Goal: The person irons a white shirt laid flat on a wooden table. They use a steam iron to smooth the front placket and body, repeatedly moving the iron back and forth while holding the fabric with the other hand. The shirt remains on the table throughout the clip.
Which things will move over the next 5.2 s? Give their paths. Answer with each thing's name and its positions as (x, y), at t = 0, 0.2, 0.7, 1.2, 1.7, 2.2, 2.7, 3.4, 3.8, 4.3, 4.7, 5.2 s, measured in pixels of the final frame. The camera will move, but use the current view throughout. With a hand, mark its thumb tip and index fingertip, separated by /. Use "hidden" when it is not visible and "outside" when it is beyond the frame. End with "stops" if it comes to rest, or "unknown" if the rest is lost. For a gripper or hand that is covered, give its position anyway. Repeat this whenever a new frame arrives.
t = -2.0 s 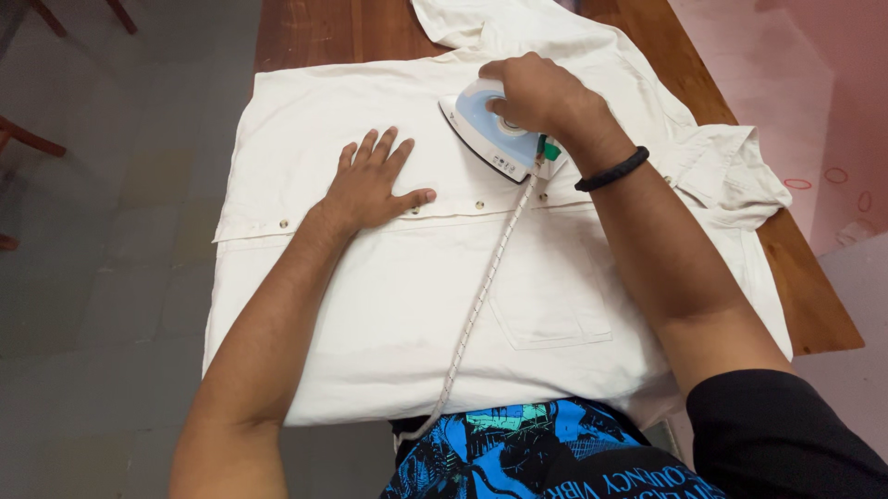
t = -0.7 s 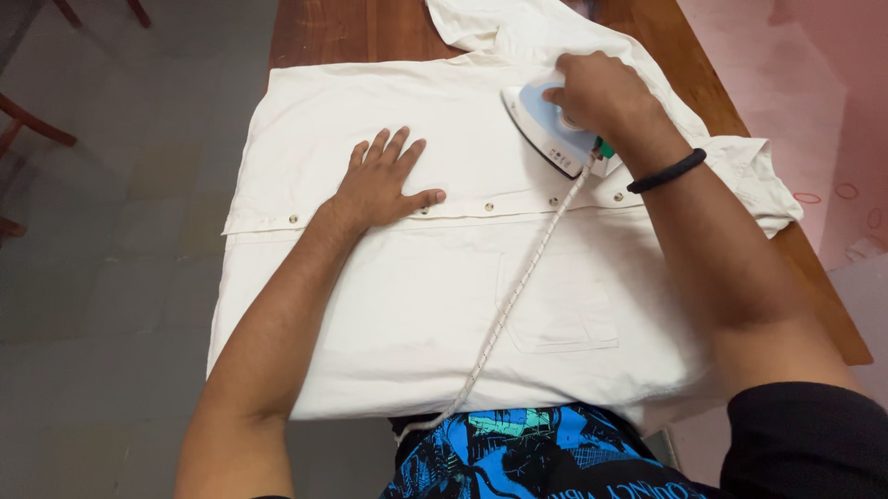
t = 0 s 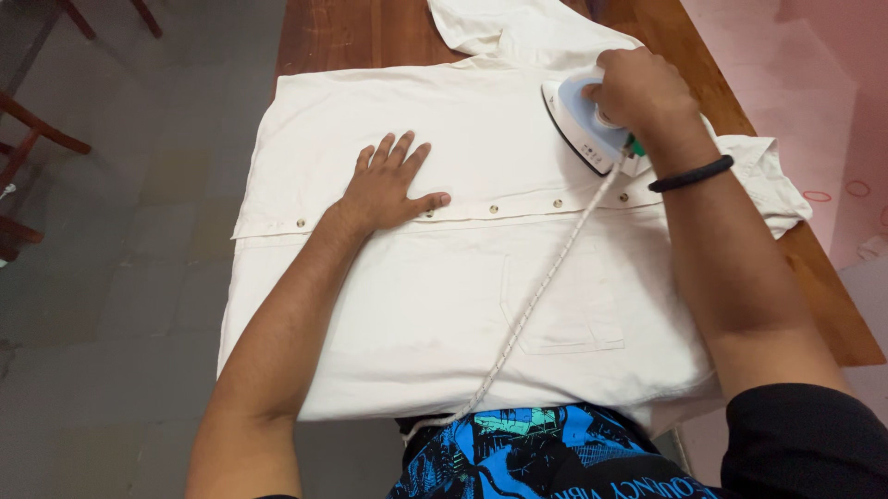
blue and white iron: (592, 126) (610, 123) (626, 114) (479, 132) (393, 156) (415, 137) (439, 130) (477, 128) (511, 130) (537, 139) (568, 141) (589, 146)
left hand: (447, 200)/(423, 147) (447, 200)/(423, 147) (446, 198)/(422, 146) (313, 109)/(319, 114) (296, 106)/(305, 111) (361, 156)/(348, 135) (370, 156)/(349, 134) stops
right hand: (591, 96)/(606, 79) (608, 95)/(624, 77) (631, 88)/(641, 53) (478, 118)/(456, 78) (366, 142)/(373, 115) (389, 113)/(405, 98) (418, 102)/(433, 87) (463, 110)/(473, 86) (495, 118)/(506, 89) (524, 122)/(534, 87) (553, 123)/(566, 88) (581, 127)/(593, 102)

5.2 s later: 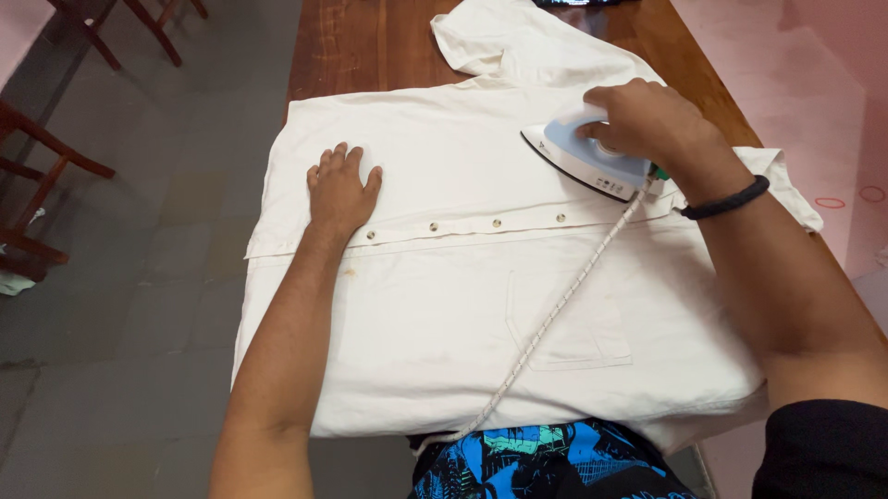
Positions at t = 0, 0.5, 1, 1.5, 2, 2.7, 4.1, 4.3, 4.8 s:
blue and white iron: (592, 154) (619, 145) (636, 140) (604, 141) (508, 180) (508, 185) (507, 181) (513, 187) (538, 174)
left hand: (378, 172)/(357, 151) (379, 173)/(358, 150) (377, 172)/(357, 151) (375, 170)/(355, 147) (376, 163)/(369, 146) (448, 233)/(421, 164) stops
right hand: (584, 135)/(596, 111) (612, 122)/(632, 107) (643, 120)/(652, 100) (603, 130)/(595, 97) (493, 180)/(503, 147) (488, 186)/(503, 153) (486, 193)/(510, 157) (497, 197)/(514, 159) (518, 182)/(538, 141)

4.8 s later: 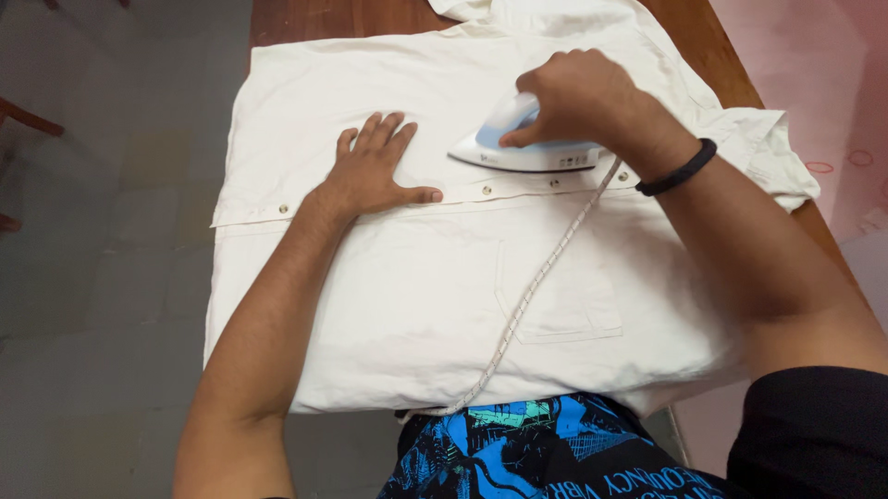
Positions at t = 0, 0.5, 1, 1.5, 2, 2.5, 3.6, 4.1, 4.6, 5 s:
blue and white iron: (530, 140) (574, 130) (598, 129) (629, 110) (634, 105) (524, 257) (540, 217) (540, 217) (515, 229) (492, 271)
left hand: (438, 203)/(407, 127) (439, 201)/(408, 127) (439, 201)/(409, 131) (439, 203)/(410, 132) (441, 201)/(411, 132) (423, 182)/(399, 137) (371, 177)/(332, 132) (391, 221)/(373, 177) (543, 440)/(539, 423) (416, 253)/(415, 251)
right hand: (508, 149)/(530, 104) (553, 130)/(588, 99) (575, 127)/(613, 97) (598, 100)/(648, 74) (609, 99)/(642, 56) (509, 259)/(515, 213) (615, 168)/(623, 112) (615, 152)/(595, 126) (530, 214)/(547, 196) (487, 255)/(496, 228)

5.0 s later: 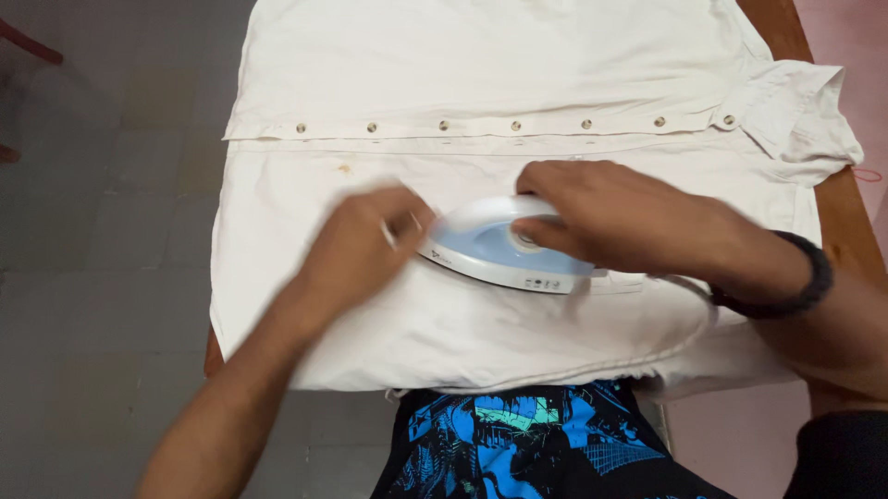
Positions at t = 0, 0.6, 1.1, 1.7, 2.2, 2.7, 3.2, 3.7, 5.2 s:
blue and white iron: (511, 248) (486, 231) (512, 201) (533, 192) (533, 190) (548, 190) (627, 183) (637, 187) (557, 248)
left hand: (428, 222)/(426, 219) (374, 169)/(357, 132) (375, 170)/(358, 133) (374, 173)/(354, 135) (411, 202)/(399, 148) (433, 237)/(410, 163) (429, 239)/(406, 166) (429, 239)/(410, 171) (305, 152)/(315, 135)
right hand: (509, 232)/(520, 201) (458, 219)/(473, 197) (486, 187)/(492, 157) (515, 190)/(506, 148) (514, 198)/(531, 159) (529, 197)/(567, 163) (599, 175)/(643, 151) (617, 171)/(649, 140) (717, 127)/(717, 118)

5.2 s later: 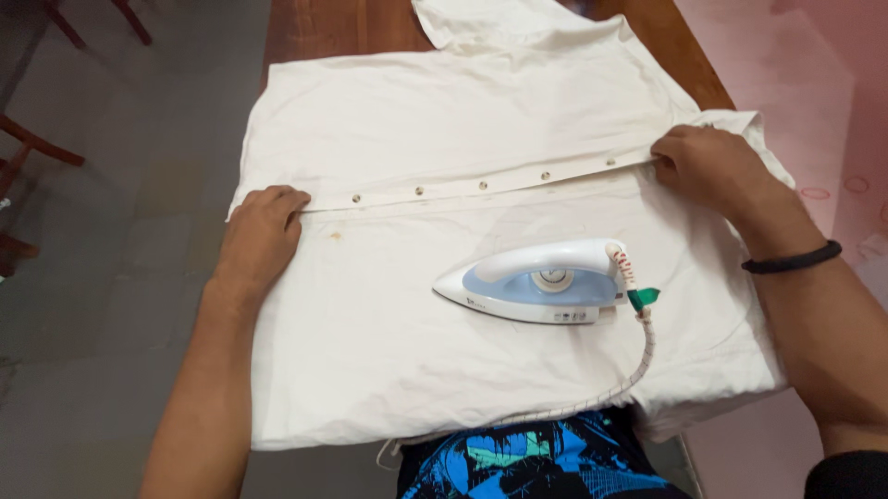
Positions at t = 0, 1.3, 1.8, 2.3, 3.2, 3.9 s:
blue and white iron: (536, 284) (536, 284) (536, 284) (529, 284) (427, 262) (431, 266)
left hand: (298, 215)/(307, 200) (287, 234)/(296, 220) (308, 217)/(297, 206) (314, 215)/(298, 193) (321, 226)/(303, 199) (323, 230)/(304, 203)
right hand: (657, 169)/(657, 161) (680, 185)/(680, 174) (595, 213)/(585, 178) (491, 293)/(477, 260) (387, 262)/(386, 240) (402, 250)/(399, 231)

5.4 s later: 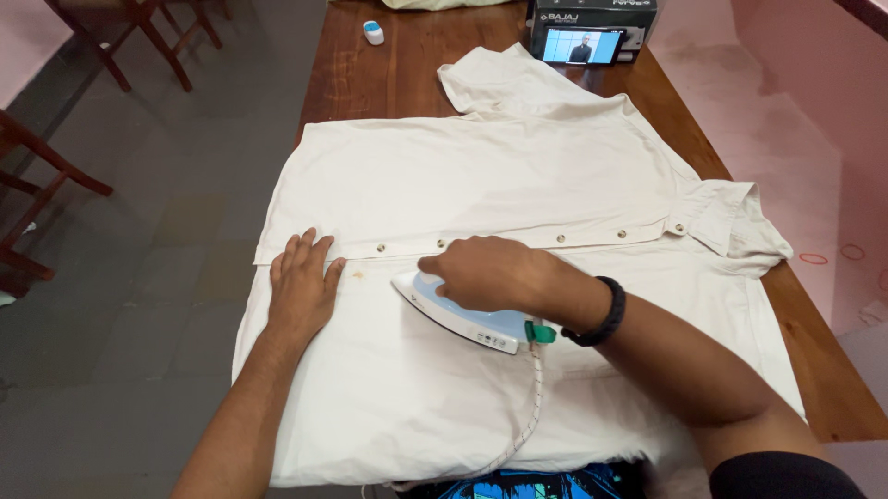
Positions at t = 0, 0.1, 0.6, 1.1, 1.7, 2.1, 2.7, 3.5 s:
blue and white iron: (466, 306) (476, 307) (547, 302) (612, 309) (669, 312) (687, 314) (708, 316) (445, 321)
right hand: (441, 296)/(428, 273) (454, 292)/(442, 267) (524, 282)/(516, 251) (601, 283)/(581, 249) (659, 285)/(648, 249) (679, 284)/(683, 257) (699, 286)/(708, 264) (421, 317)/(409, 291)

